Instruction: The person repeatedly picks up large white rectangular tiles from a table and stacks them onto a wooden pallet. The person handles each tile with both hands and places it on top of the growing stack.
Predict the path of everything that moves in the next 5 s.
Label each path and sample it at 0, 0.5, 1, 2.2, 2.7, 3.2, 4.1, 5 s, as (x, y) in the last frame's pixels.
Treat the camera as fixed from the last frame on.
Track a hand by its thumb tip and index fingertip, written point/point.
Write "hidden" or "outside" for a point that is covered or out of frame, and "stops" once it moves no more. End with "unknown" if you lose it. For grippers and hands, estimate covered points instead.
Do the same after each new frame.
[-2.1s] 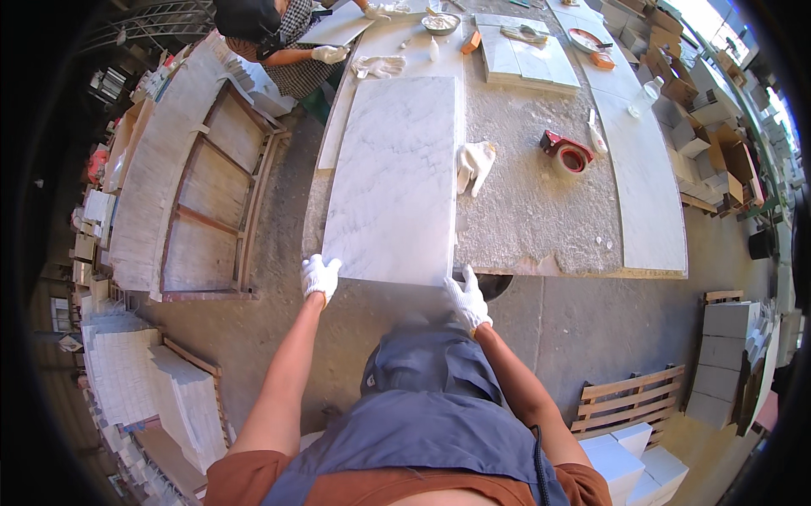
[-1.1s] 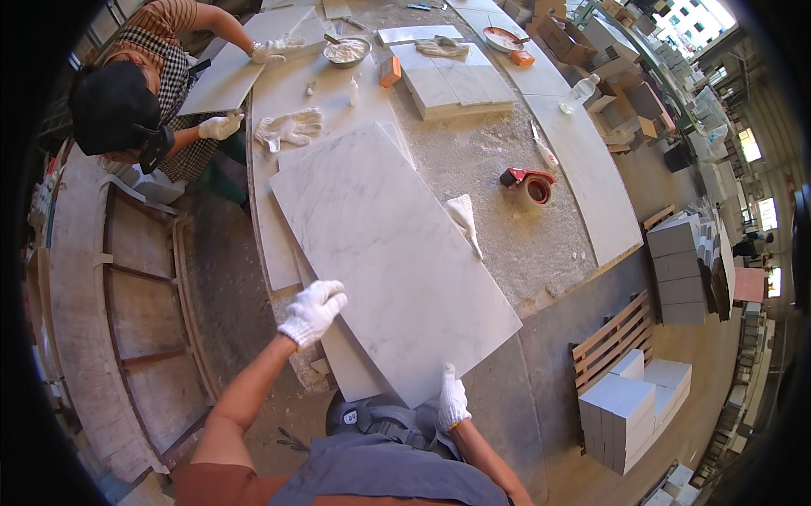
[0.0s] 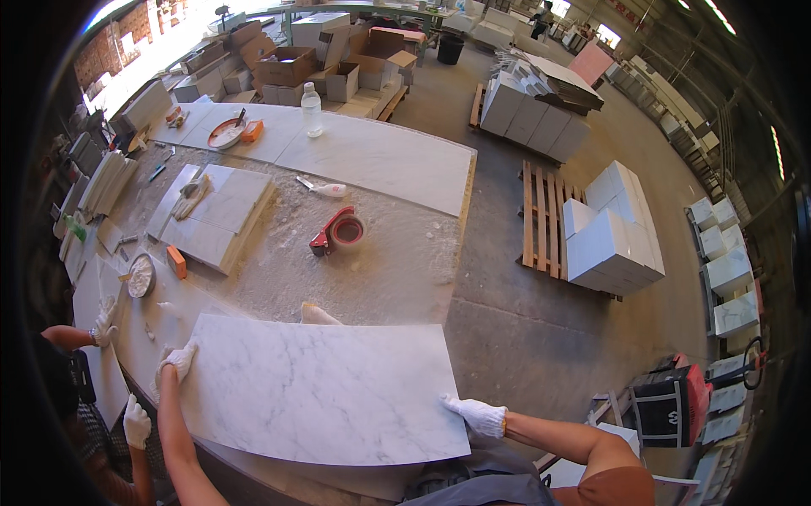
large white marble tile: (323, 390) (319, 401) (408, 406) (630, 389) (644, 412) (623, 449) (578, 452) (590, 450)
left hand: (169, 368)/(184, 355) (188, 360)/(178, 358) (238, 389)/(242, 393) (635, 300)/(614, 294) (671, 348)/(664, 343) (659, 402)/(657, 400) (615, 422)/(613, 424) (621, 428)/(616, 428)
right hand: (443, 398)/(433, 411) (426, 359)/(427, 367) (534, 360)/(529, 365) (650, 436)/(642, 439) (635, 479)/(622, 483) (586, 505)/outside (538, 492)/(533, 494) (552, 485)/(549, 485)

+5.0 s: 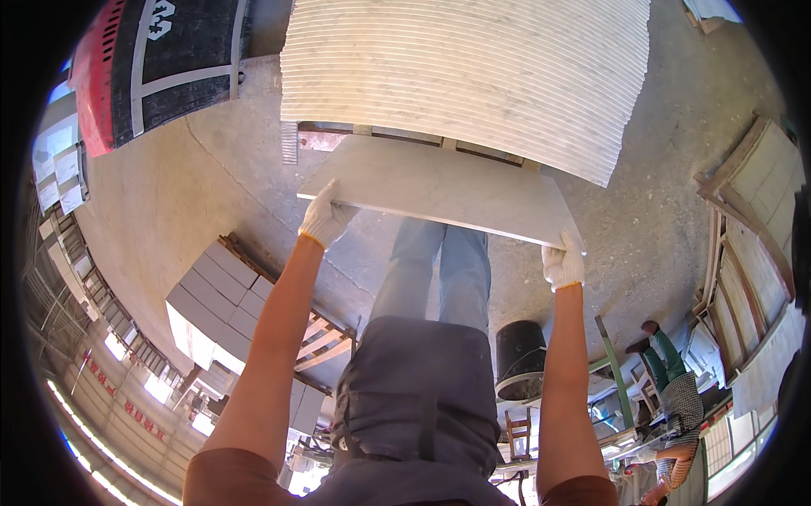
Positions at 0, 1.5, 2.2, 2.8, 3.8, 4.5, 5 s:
large white marble tile: (441, 187) (446, 143) stops
large white marble tile: (588, 457) (588, 457) (588, 457) (588, 457) (588, 461) (573, 477) (565, 469)
left hand: (337, 182)/(344, 175) (324, 141)/(334, 137) (325, 274)/(325, 253) (540, 374)/(540, 364) (607, 437)/(596, 431) (584, 461)/(572, 461) (603, 473)/(606, 464)
right hand: (565, 231)/(563, 225) (575, 214)/(557, 204) (426, 406)/(423, 401) (475, 428)/(471, 420) (566, 454)/(570, 448) (554, 464)/(564, 455) (528, 479)/(533, 468)

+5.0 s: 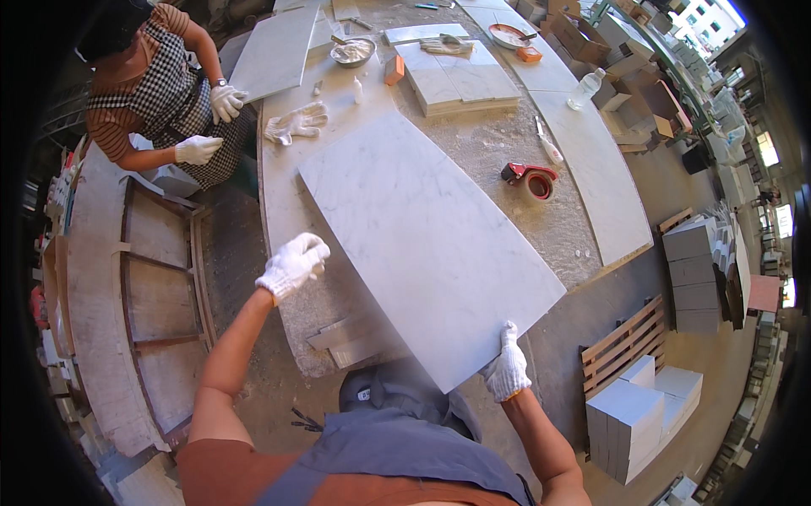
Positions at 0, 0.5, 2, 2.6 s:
large white marble tile: (424, 243) (422, 231) (525, 454) outside
left hand: (327, 247)/(322, 248) (330, 145)/(316, 151) (531, 346)/(522, 348) (597, 482)/(590, 474)
right hand: (506, 324)/(488, 327) (521, 330)/(503, 335) outside/(512, 502) outside

